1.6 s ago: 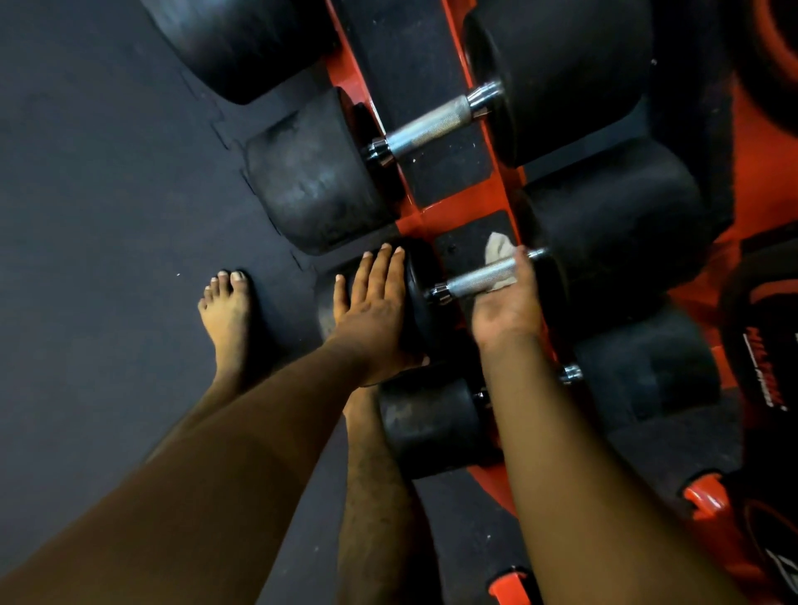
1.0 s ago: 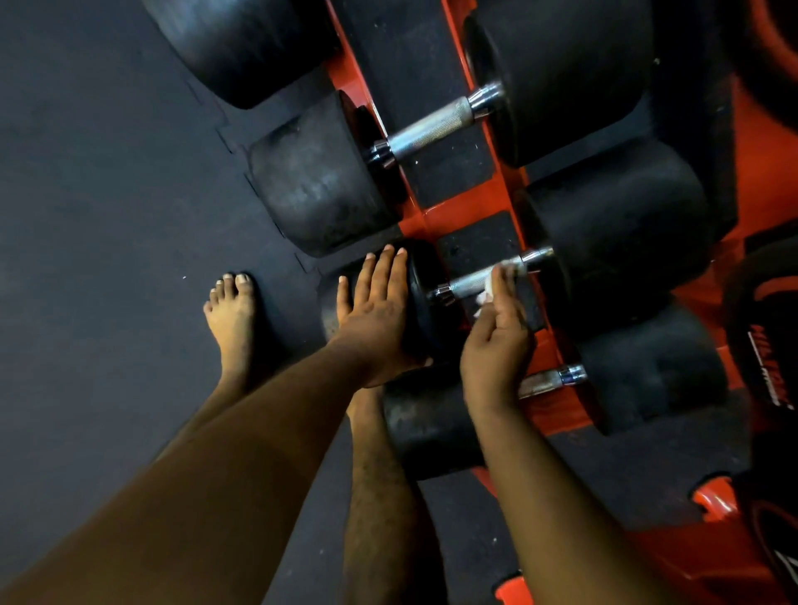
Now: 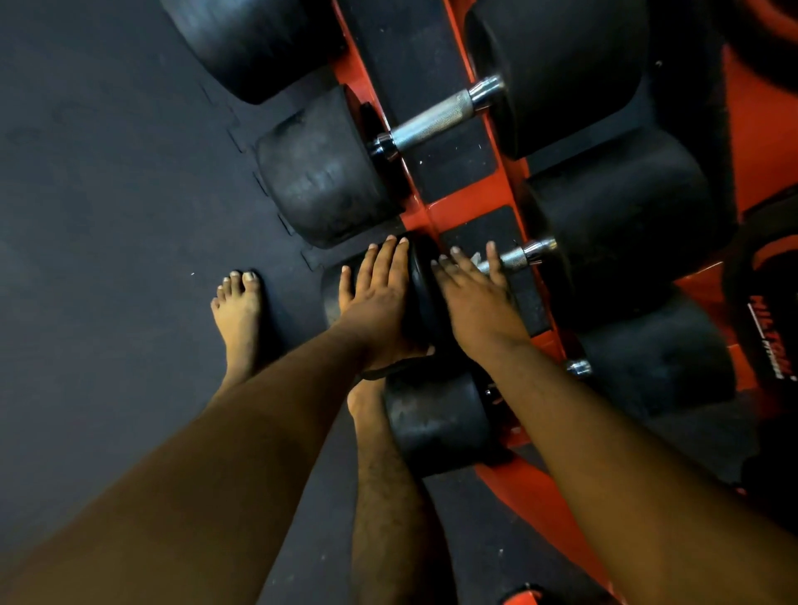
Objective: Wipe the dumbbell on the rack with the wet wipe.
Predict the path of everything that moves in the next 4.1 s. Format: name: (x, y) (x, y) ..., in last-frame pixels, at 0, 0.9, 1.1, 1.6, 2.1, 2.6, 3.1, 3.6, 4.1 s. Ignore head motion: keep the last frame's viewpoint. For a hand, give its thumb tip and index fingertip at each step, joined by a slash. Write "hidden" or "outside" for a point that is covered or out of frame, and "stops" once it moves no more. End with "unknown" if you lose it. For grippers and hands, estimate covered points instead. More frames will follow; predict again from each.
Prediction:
white wet wipe: (480, 263) (467, 260) (503, 254) (484, 255) (477, 264) (469, 274) (473, 274) (486, 283) (533, 369)
left hand: (431, 350)/(398, 237) (431, 351)/(397, 235) (431, 351)/(398, 235) (432, 351)/(399, 236) (432, 350)/(398, 233) (432, 351)/(401, 237) (433, 350)/(398, 235) (440, 351)/(398, 239) (492, 472)/(473, 385)
right hand: (454, 295)/(439, 259) (466, 308)/(448, 272) (499, 291)/(499, 243) (473, 306)/(459, 270) (455, 286)/(446, 270) (468, 324)/(447, 294) (484, 269)/(479, 258) (485, 273)/(481, 271) (525, 390)/(509, 359)

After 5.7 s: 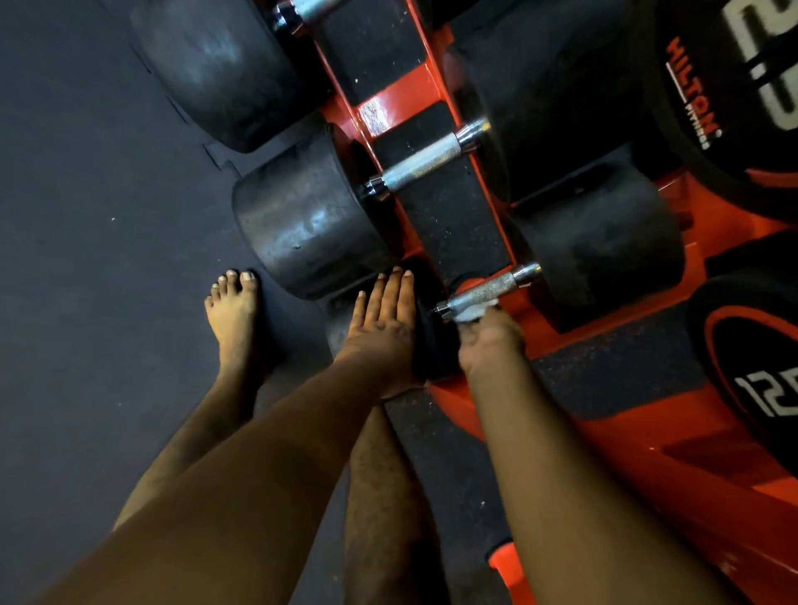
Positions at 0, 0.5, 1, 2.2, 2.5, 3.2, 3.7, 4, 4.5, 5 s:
white wet wipe: (476, 312) (473, 313) (469, 315) (482, 287) (482, 325) (465, 307) (492, 282) (453, 311) hidden hidden

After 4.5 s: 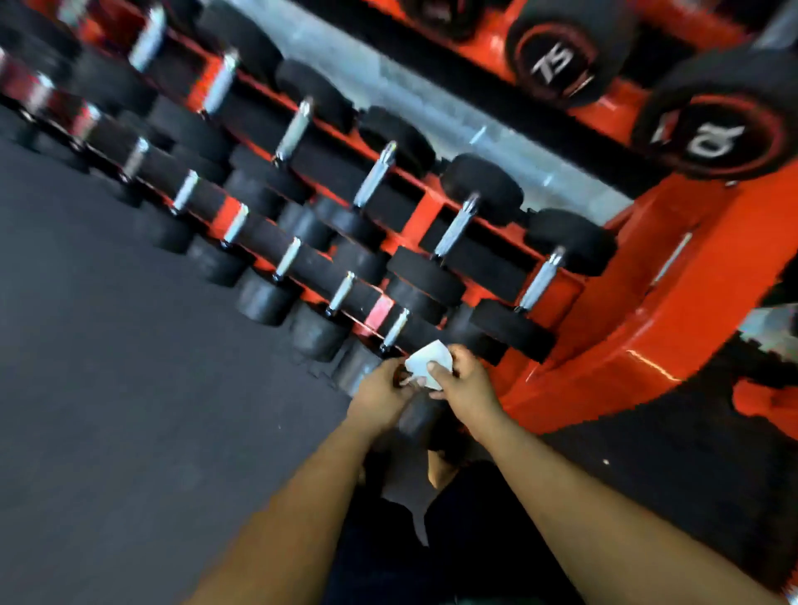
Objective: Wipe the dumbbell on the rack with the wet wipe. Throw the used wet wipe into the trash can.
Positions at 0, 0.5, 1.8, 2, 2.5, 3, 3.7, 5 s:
white wet wipe: (428, 364) (526, 372) hidden hidden hidden hidden hidden hidden
left hand: (421, 380)/(411, 367) (494, 374)/(496, 359) unknown
right hand: (431, 368)/(433, 358) (522, 374)/(545, 358) unknown

